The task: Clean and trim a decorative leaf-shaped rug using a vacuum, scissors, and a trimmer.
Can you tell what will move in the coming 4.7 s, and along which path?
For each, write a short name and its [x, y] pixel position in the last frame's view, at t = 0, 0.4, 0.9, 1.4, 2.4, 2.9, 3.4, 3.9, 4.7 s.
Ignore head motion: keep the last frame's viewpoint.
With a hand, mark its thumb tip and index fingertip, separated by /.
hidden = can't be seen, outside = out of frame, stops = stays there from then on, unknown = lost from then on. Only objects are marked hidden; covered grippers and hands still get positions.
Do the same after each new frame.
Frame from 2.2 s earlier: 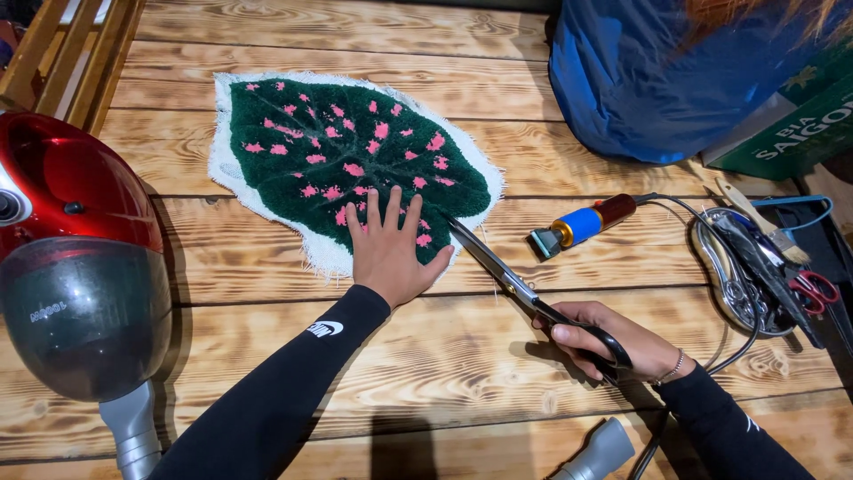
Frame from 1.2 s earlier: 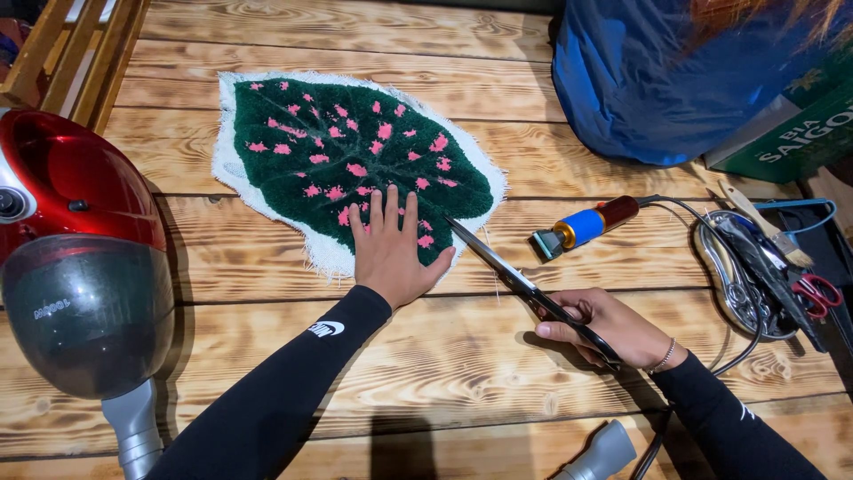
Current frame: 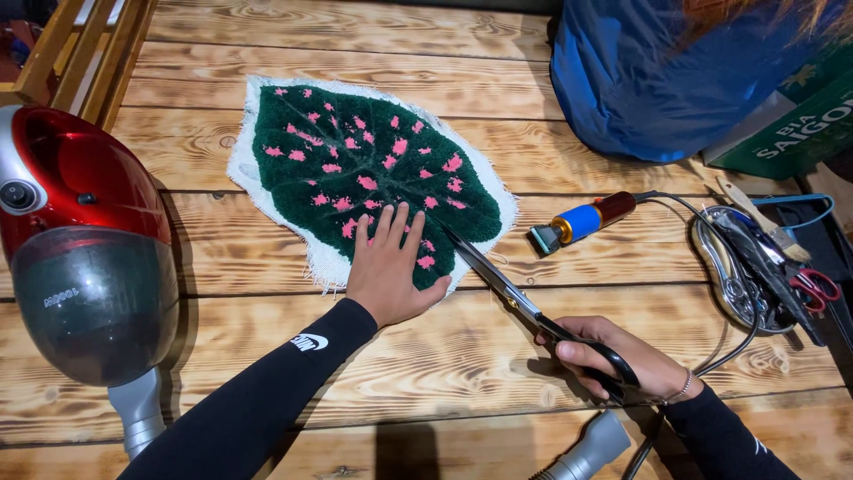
left hand: [447, 277]/[415, 210] [444, 280]/[416, 207] [442, 275]/[416, 203] [430, 252]/[396, 195] stops
right hand: [557, 350]/[542, 352] [572, 348]/[549, 346] [573, 365]/[553, 362] [577, 353]/[549, 355] [576, 351]/[546, 352] [558, 340]/[531, 345] [577, 356]/[550, 355] [554, 329]/[532, 338] [565, 354]/[553, 345]

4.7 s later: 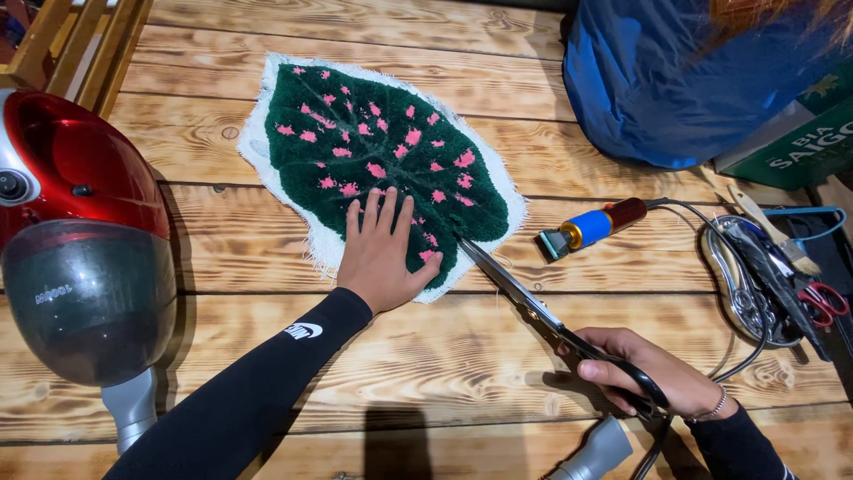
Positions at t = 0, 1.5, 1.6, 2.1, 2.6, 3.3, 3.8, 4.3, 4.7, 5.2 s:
large black-handled scissors: [556, 327] [542, 318] [540, 316] [542, 320] [537, 311] [541, 309] [538, 293] [545, 291] [539, 291] [536, 286]
right hand: [576, 367]/[563, 356] [549, 361]/[554, 362] [547, 361]/[553, 366] [551, 361]/[559, 368] [553, 353]/[551, 347] [553, 349]/[553, 346] [551, 337]/[541, 323] [548, 333]/[551, 320] [555, 333]/[548, 322] [544, 328]/[540, 318]

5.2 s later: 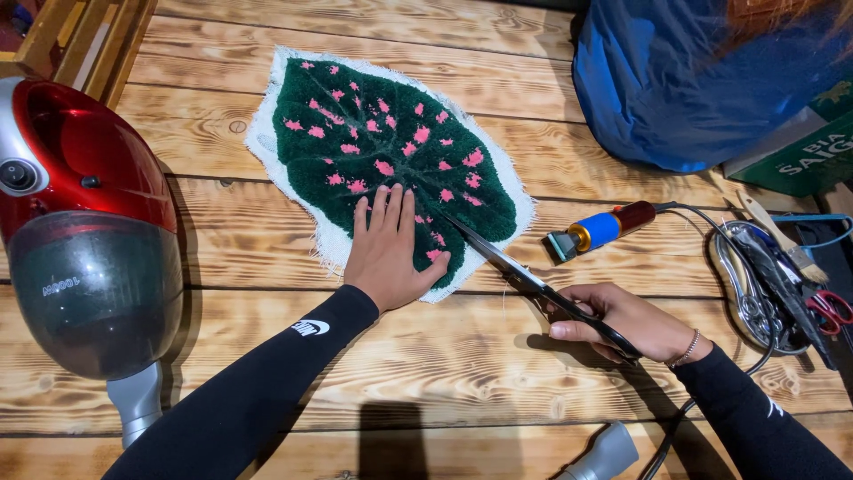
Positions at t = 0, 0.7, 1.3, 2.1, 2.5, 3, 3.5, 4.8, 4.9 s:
large black-handled scissors: [542, 288] [538, 284] [532, 288] [545, 292] [569, 320] [566, 329] [563, 318] stops
left hand: [443, 257]/[403, 191] [443, 256]/[404, 191] [444, 256]/[404, 191] [443, 255]/[405, 191] [414, 244]/[397, 176] [414, 249]/[407, 185] [413, 231]/[399, 180] stops
right hand: [550, 330]/[546, 320] [548, 329]/[544, 321] [540, 327]/[545, 327] [576, 335]/[549, 325] [611, 361]/[568, 349] [608, 375]/[572, 358] [591, 378]/[571, 335] [565, 374]/[581, 345] [573, 381]/[581, 334]

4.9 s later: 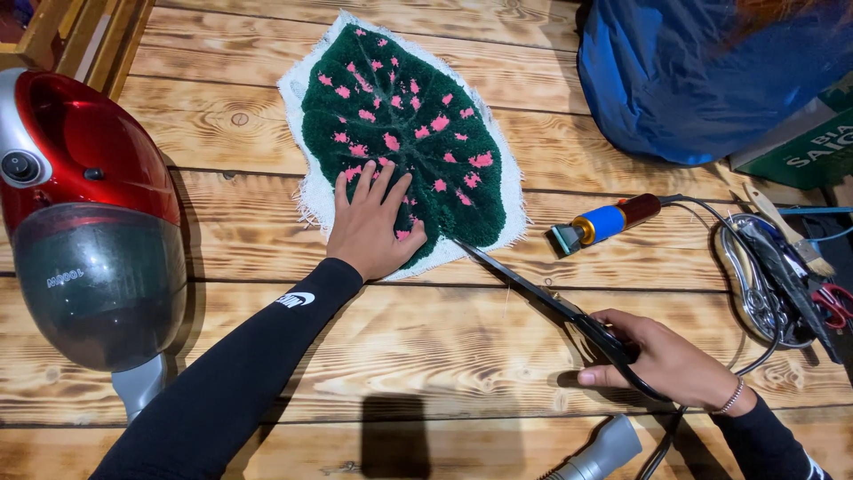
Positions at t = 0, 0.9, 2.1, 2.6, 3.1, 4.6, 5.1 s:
large black-handled scissors: [565, 313] [555, 314] [545, 325] [537, 321] [527, 323] [512, 315] [506, 317]
right hand: [578, 376]/[586, 328] [564, 371]/[573, 344] [558, 374]/[558, 365] [549, 374]/[552, 371] [538, 364]/[544, 375] [520, 354]/[528, 372] [518, 333]/[501, 359]

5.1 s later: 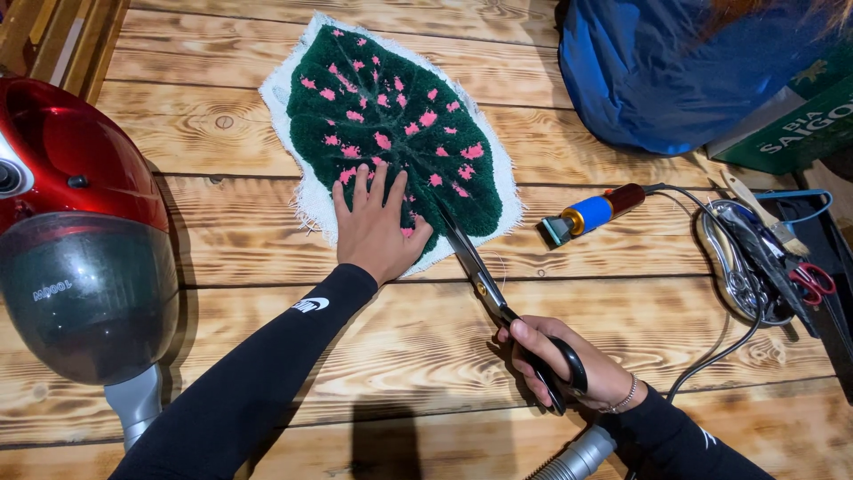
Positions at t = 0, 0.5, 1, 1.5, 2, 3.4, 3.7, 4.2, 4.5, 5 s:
large black-handled scissors: [503, 309] [495, 312] [487, 305] [489, 305] [512, 305] [602, 306] [567, 266] [596, 319] [593, 285] [589, 288]
right hand: [515, 324]/[500, 351] [503, 335]/[504, 363] [504, 311]/[487, 346] [504, 318]/[492, 345] [529, 332]/[517, 347] [619, 338]/[583, 329] [602, 279]/[556, 306] [639, 330]/[589, 360] [592, 346]/[577, 332] [581, 346]/[597, 309]

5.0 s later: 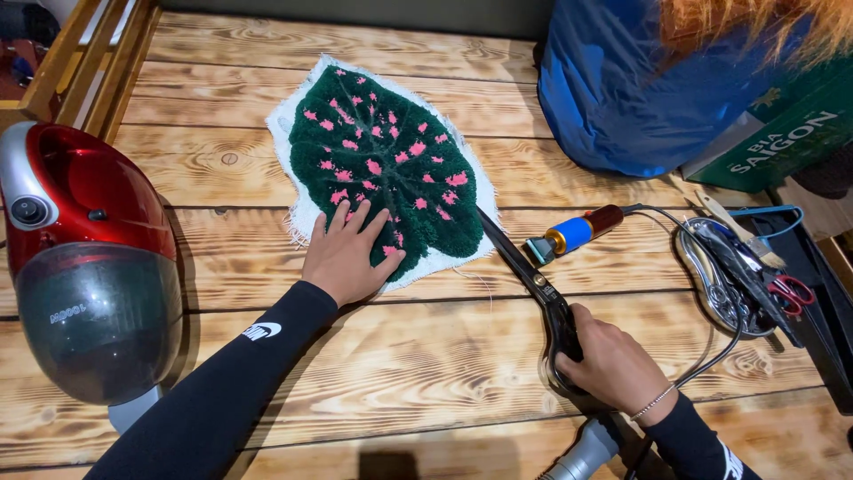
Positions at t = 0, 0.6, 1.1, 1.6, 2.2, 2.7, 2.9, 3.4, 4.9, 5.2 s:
green leaf-shaped rug with pink spots: [382, 169] [378, 171] [378, 171] [378, 171] [378, 171] [378, 171] [370, 167] [372, 168] [369, 181] [373, 183]
large black-handled scissors: [546, 293] [505, 305] stops
red handheld vacuum with gray hose: [93, 260] [93, 260] [103, 267] [166, 248] [176, 245] [154, 236] [148, 233] stops
left hand: [400, 254]/[383, 207] [245, 211]/[214, 177] [76, 187]/outside [113, 192]/[42, 127] [131, 202]/[44, 133] [330, 217]/[300, 157] [384, 253]/[375, 196] [391, 276]/[375, 213] [357, 290]/[357, 264] [351, 296]/[358, 266]
right hand: [561, 354]/[575, 318] outside/[535, 451] [530, 409]/[507, 361] [457, 203]/[461, 170] [433, 205]/[432, 196] [443, 224]/[442, 211] [446, 240]/[442, 222] [443, 239]/[434, 229] [416, 225]/[403, 219] [432, 275]/[419, 271]

